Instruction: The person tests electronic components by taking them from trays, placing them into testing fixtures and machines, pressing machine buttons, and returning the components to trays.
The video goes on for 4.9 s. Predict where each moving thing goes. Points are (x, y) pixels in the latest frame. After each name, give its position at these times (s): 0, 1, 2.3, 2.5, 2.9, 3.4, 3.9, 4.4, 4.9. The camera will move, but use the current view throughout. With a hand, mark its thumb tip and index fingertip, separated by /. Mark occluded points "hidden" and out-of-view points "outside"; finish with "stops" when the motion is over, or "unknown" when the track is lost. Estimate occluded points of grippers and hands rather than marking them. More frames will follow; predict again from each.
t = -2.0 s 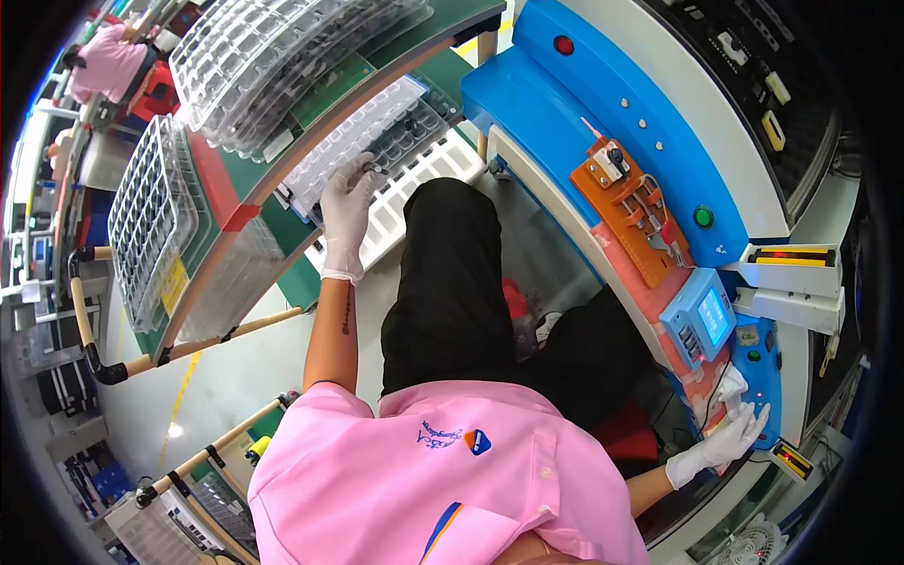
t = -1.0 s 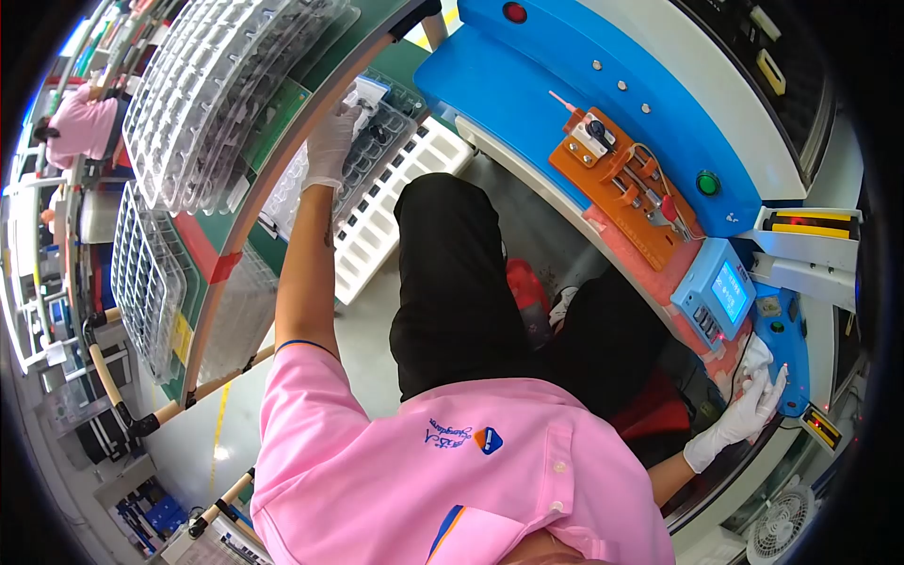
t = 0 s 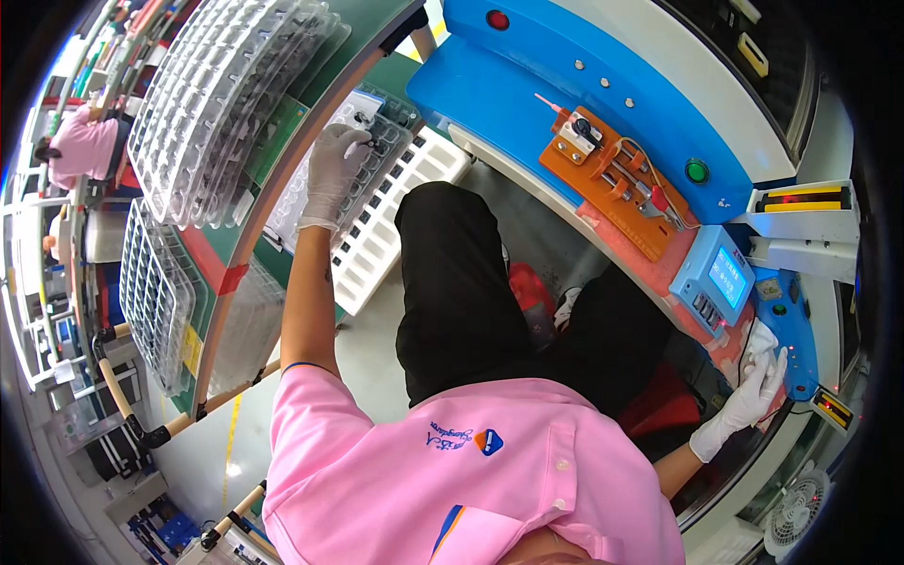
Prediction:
small black earbud: (369, 143) (351, 128) hidden hidden hidden hidden hidden hidden hidden
left hand: (363, 150)/(367, 138) (346, 132)/(348, 118) (347, 129)/(349, 132) (350, 132)/(344, 130) (543, 284)/(547, 269) (656, 435)/(680, 426) (670, 421)/(669, 423) (408, 173)/(471, 170) (161, 293)/(145, 281)
right hand: (765, 358)/(782, 348) (764, 365)/(780, 355) (760, 384)/(774, 378) (767, 416)/(778, 418) (771, 462)/(776, 454) (774, 312)/(776, 282) (809, 296)/(807, 228) (455, 367)/(445, 355) (536, 336)/(523, 318)

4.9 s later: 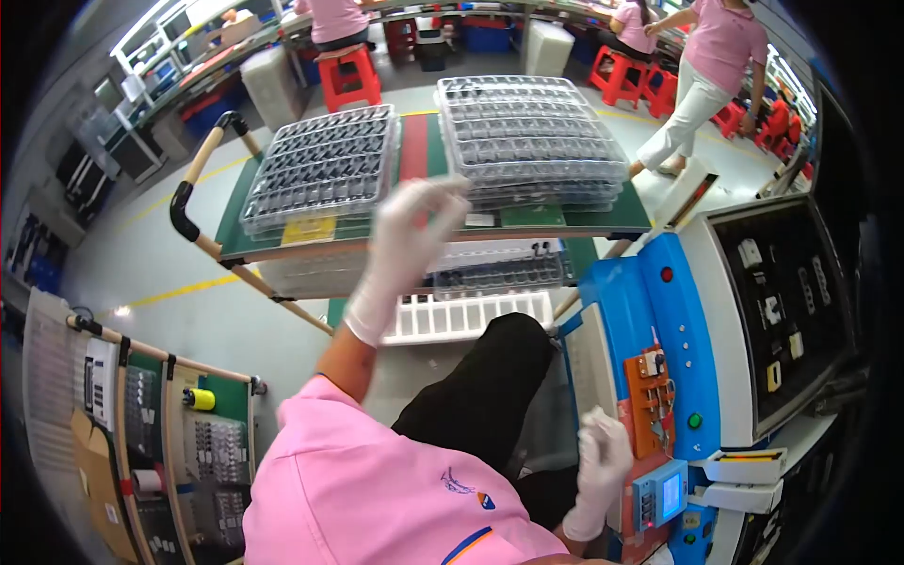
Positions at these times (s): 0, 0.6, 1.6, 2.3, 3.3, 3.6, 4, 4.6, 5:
small black earbud: (651, 359) (651, 359) (651, 359) (655, 358) (694, 454) (681, 437) (672, 413) (787, 306) (783, 293)
small black earbud: hidden hidden hidden (615, 362) (659, 359) stops
red-handled toggle clamp lever: hidden hidden (676, 425) (694, 445) (694, 445) (686, 446) (671, 423) stops
left hand: (461, 207)/(460, 187) (252, 211)/(246, 209) (241, 190)/(231, 183) (617, 368)/(626, 361) (661, 364)/(664, 351) (663, 367)/(672, 352) (658, 366)/(670, 337) (654, 301)/(670, 269) (654, 304)/(671, 267)
right hand: (589, 433)/(593, 418) (611, 466)/(620, 452) (657, 420)/(676, 405) (656, 360)/(662, 353) (712, 457)/(707, 439) (698, 438)/(696, 427) (677, 404)/(677, 396) (785, 292)/(783, 301) (782, 280)/(777, 289)

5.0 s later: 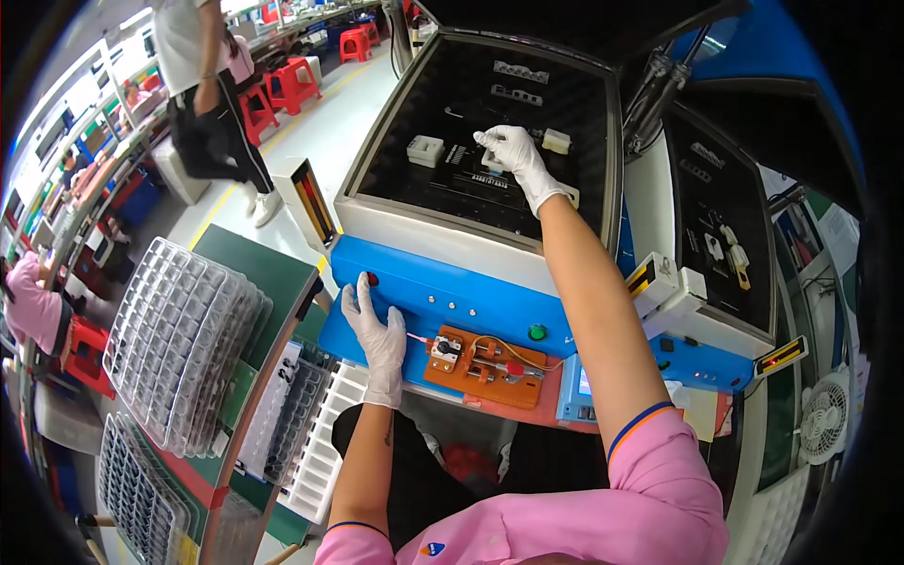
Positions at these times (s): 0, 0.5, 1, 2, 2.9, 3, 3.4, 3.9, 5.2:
small black earbud: (487, 138) (503, 149) (499, 158) stops
left hand: (389, 311)/(363, 273) (388, 310)/(362, 273) (387, 309)/(370, 276) (416, 448)/(409, 415) (110, 325)/(105, 303) (98, 366)/(89, 343) (136, 555)/(131, 552) (130, 547)/(125, 549) (429, 421)/(430, 411)
right hand: (474, 132)/(479, 141) (490, 153)/(501, 147) (510, 316)/(522, 287) (489, 460)/(452, 398) (584, 464)/(571, 432) (581, 465)/(563, 438) (550, 477)/(529, 456) (539, 484)/(524, 471) (444, 354)/(442, 330)

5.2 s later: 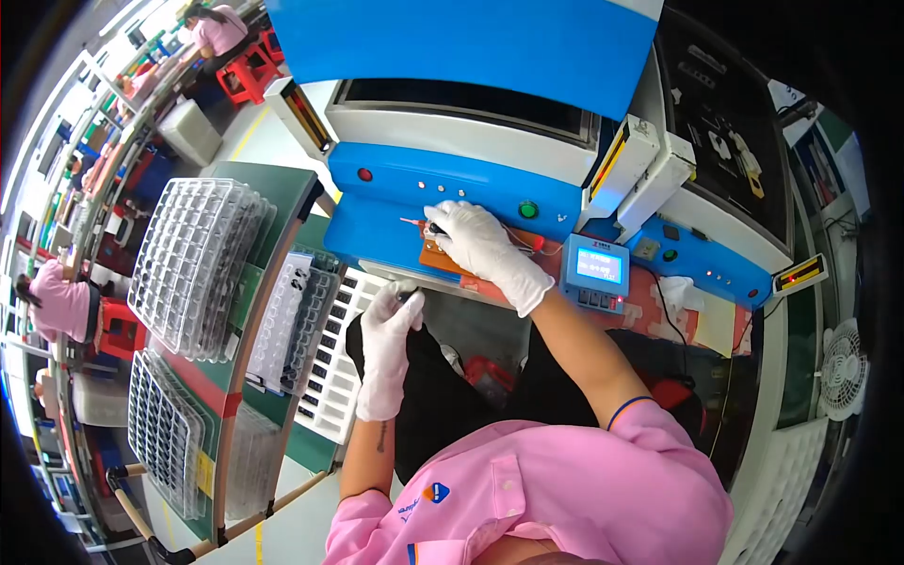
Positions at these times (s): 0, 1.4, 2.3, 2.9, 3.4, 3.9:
small black earbud: (434, 227) (498, 250) (718, 130) (722, 139) (731, 146) (731, 146)
small black earbud: (405, 295) (434, 227) stops
red-handled toggle clamp lever: (531, 242) (508, 250) stops
left hand: (417, 294)/(419, 286) (449, 228)/(438, 211) (383, 203)/(395, 200) (383, 205)/(397, 203) (381, 201)/(395, 197) (667, 310)/(676, 274)
right hand: (432, 231)/(430, 209) (496, 257)/(494, 238) (717, 121)/(715, 125) (719, 139)/(721, 136) (786, 174)/(777, 175) (757, 294)/(767, 287)

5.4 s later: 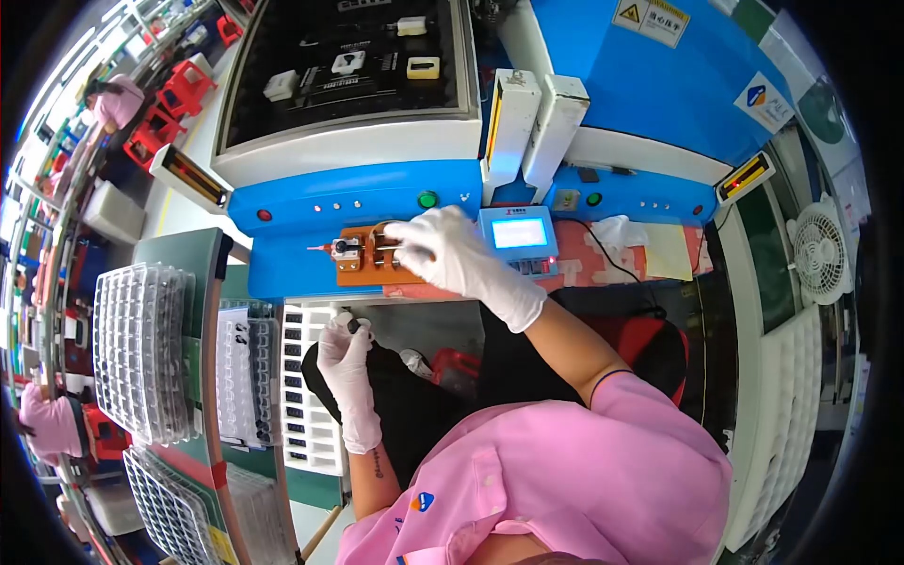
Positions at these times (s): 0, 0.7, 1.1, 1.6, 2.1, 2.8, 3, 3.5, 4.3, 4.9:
small black earbud: (349, 61) (349, 61) (349, 61) (349, 61) hidden hidden hidden hidden (485, 253) (419, 316)
small black earbud: (340, 247) (337, 236) (441, 220) (302, 204) (323, 57) (343, 52) (344, 54) (347, 59) (347, 59) hidden
small black earbud: (353, 326) (325, 251) (340, 247) stops
red-handled toggle clamp lever: (421, 249) (441, 238) (453, 232) (415, 243) stops
left hand: (363, 327)/(351, 314) (333, 256)/(315, 252) (348, 248)/(322, 240) (338, 247)/(300, 233) (287, 235)/(254, 226) (290, 235)/(257, 227) (290, 240)/(257, 230) (288, 237)/(262, 218) (313, 267)/(295, 253) (434, 329)/(418, 308)
right hand: (407, 256)/(399, 236) (342, 240)/(334, 219) (435, 232)/(431, 207) (308, 209)/(301, 188) (313, 57)/(332, 59) (336, 58)/(350, 51) (344, 61)/(355, 50) (399, 193)/(383, 163) (509, 216)/(473, 186) (428, 330)/(407, 303)

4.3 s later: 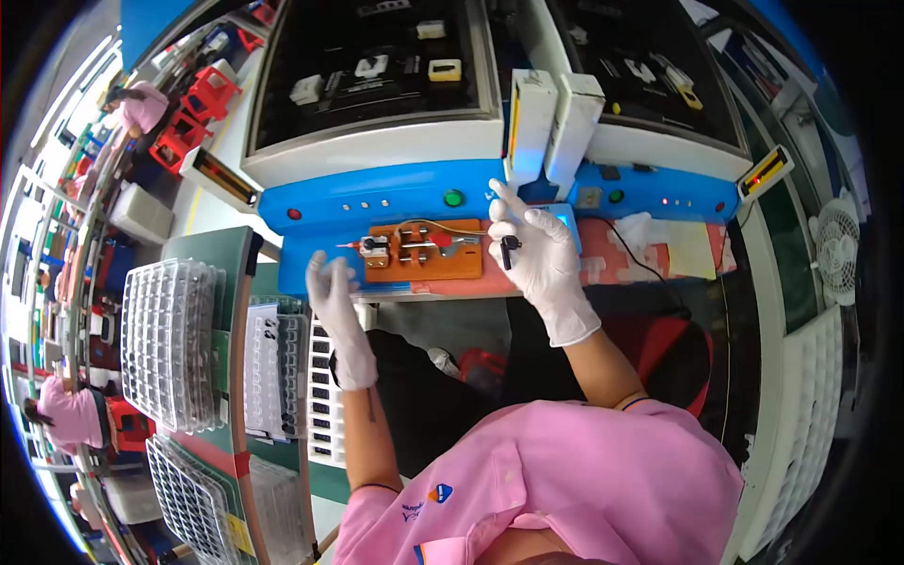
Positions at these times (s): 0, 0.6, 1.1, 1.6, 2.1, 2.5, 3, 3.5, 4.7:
small black earbud: (508, 249) (444, 311) (393, 333) (348, 293) (370, 242) stops
small black earbud: (369, 244) (369, 244) (369, 244) (367, 246) (458, 211) (426, 252) (677, 96) (636, 47) (671, 61)
red-handled toggle clamp lever: (441, 239) (441, 239) (447, 245) (464, 228) (479, 227) (443, 244) (449, 236) stops
left hand: (341, 263)/(324, 250) (459, 323)/(443, 303) (403, 332)/(394, 321) (357, 292)/(344, 284) (377, 244)/(358, 239) (378, 241)/(344, 235) (318, 232)/(314, 229) (316, 231)/(320, 231) (572, 216)/(578, 187)
right hand: (530, 212)/(495, 184) (452, 323)/(432, 297) (439, 253)/(429, 231) (365, 252)/(356, 236) (458, 225)/(450, 198) (426, 248)/(417, 244) (683, 101)/(661, 89) (635, 44)/(631, 44) (729, 220)/(737, 200)

